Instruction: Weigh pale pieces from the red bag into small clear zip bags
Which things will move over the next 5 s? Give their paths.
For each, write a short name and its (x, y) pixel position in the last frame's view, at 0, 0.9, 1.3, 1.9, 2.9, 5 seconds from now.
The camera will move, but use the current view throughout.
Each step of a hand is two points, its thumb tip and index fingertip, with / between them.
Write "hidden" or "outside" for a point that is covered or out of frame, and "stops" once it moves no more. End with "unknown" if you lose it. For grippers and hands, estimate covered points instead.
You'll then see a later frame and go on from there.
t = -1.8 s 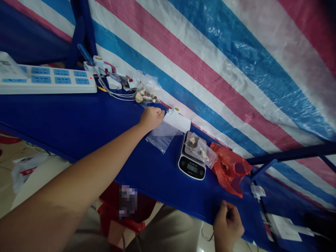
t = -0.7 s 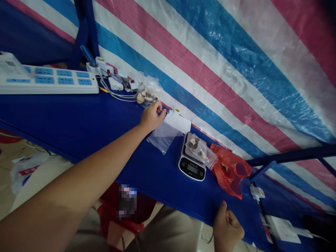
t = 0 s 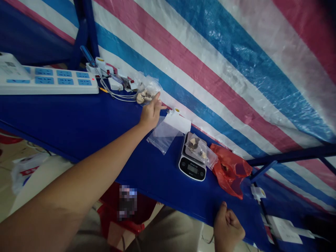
left hand: (162, 102)/(163, 96) (164, 106)/(161, 100) (164, 107)/(163, 100) (181, 127)/(186, 121) (190, 128)/(190, 129) (188, 131)/(189, 133)
right hand: (224, 203)/(226, 225) (224, 204)/(227, 226) (224, 199)/(228, 210) (213, 147)/(213, 150) (225, 163)/(221, 155) unknown

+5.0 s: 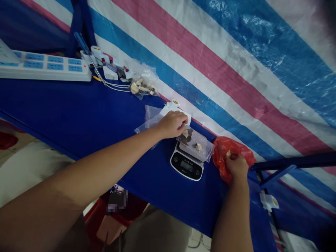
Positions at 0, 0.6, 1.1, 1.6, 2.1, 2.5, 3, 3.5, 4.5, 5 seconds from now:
clear zip bag with dark and pale pieces: (195, 143) (195, 143) (195, 143) (195, 144) (196, 144) (196, 144) (196, 144) (196, 144) (201, 147) (194, 144)
pale dried slice: hidden (227, 152) (215, 154) (204, 152) (200, 152) (200, 152) (200, 152) (200, 152) (203, 152) hidden
left hand: (183, 124)/(185, 126) (183, 122)/(184, 122) (183, 124)/(185, 123) (185, 127)/(187, 125) (185, 120)/(185, 118) (185, 112)/(181, 108) (184, 112)/(169, 116) (184, 115)/(178, 116) (196, 144)/(198, 138) (180, 110)/(179, 112)

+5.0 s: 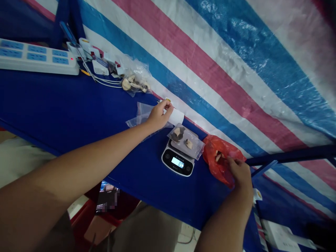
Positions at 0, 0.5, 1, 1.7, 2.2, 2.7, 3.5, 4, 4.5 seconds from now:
thin pale slice with dark edge: hidden hidden hidden (210, 142) (208, 146) (205, 152) (192, 149) stops
left hand: (172, 108)/(171, 109) (170, 109)/(170, 109) (170, 109)/(170, 109) (170, 109)/(170, 110) (170, 109)/(170, 110) (172, 112)/(172, 113) (175, 113)/(174, 115) (176, 113)/(169, 115) (174, 115)/(162, 118)
right hand: (227, 158)/(227, 162) (221, 155)/(223, 152) (224, 150)/(226, 152) (211, 144)/(211, 142) (210, 147)/(212, 145) (206, 150)/(207, 150) (212, 144)/(211, 145) (230, 145)/(237, 158) (221, 141)/(225, 153)

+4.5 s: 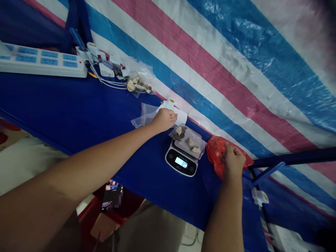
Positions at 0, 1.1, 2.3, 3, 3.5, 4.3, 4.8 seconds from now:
small bunch of pale slices: hidden hidden (225, 151) (233, 155) (234, 168) (206, 151) (197, 144)
left hand: (178, 115)/(166, 117) (179, 115)/(176, 113) (177, 115)/(176, 113) (177, 116)/(176, 114) (177, 115)/(176, 114) (184, 126)/(183, 124) (179, 113)/(177, 113)
right hand: (225, 141)/(230, 153) (226, 155)/(224, 151) (217, 149)/(221, 147) (225, 153)/(243, 145) (233, 161)/(234, 157) (208, 151)/(211, 151) (211, 146)/(213, 147)

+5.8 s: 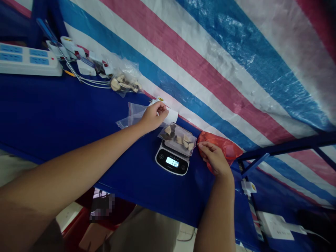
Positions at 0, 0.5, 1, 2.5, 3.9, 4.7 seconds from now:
small bunch of pale slices: (188, 143) (188, 143) (187, 141) (204, 145) (197, 147) hidden
left hand: (167, 112)/(165, 112) (178, 136)/(178, 123) (179, 138)/(179, 137) (176, 137)/(181, 140) (183, 145)/(181, 144) (174, 120)/(174, 119)
right hand: (199, 144)/(198, 146) (195, 146)/(193, 141) (187, 145)/(188, 143) (193, 144)/(194, 141) (185, 148)/(190, 153) (211, 146)/(218, 154)

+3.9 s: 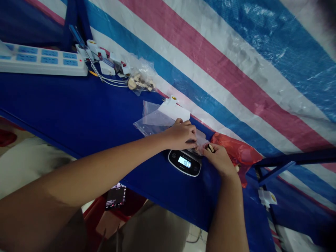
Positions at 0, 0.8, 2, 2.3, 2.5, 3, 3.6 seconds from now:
small bunch of pale slices: (211, 148) hidden (224, 150) (223, 151) (218, 149) (207, 145) (201, 141)
left hand: (196, 146)/(193, 144) (189, 119)/(188, 119) (182, 113)/(179, 116) (182, 113)/(178, 116) (185, 117)/(180, 119) (189, 128)/(183, 128) (183, 110)/(177, 115)
right hand: (198, 149)/(204, 154) (226, 148)/(234, 158) (227, 137)/(220, 148) (221, 150)/(222, 150) (219, 150)/(220, 148) (211, 145)/(215, 147) (235, 145)/(230, 146)

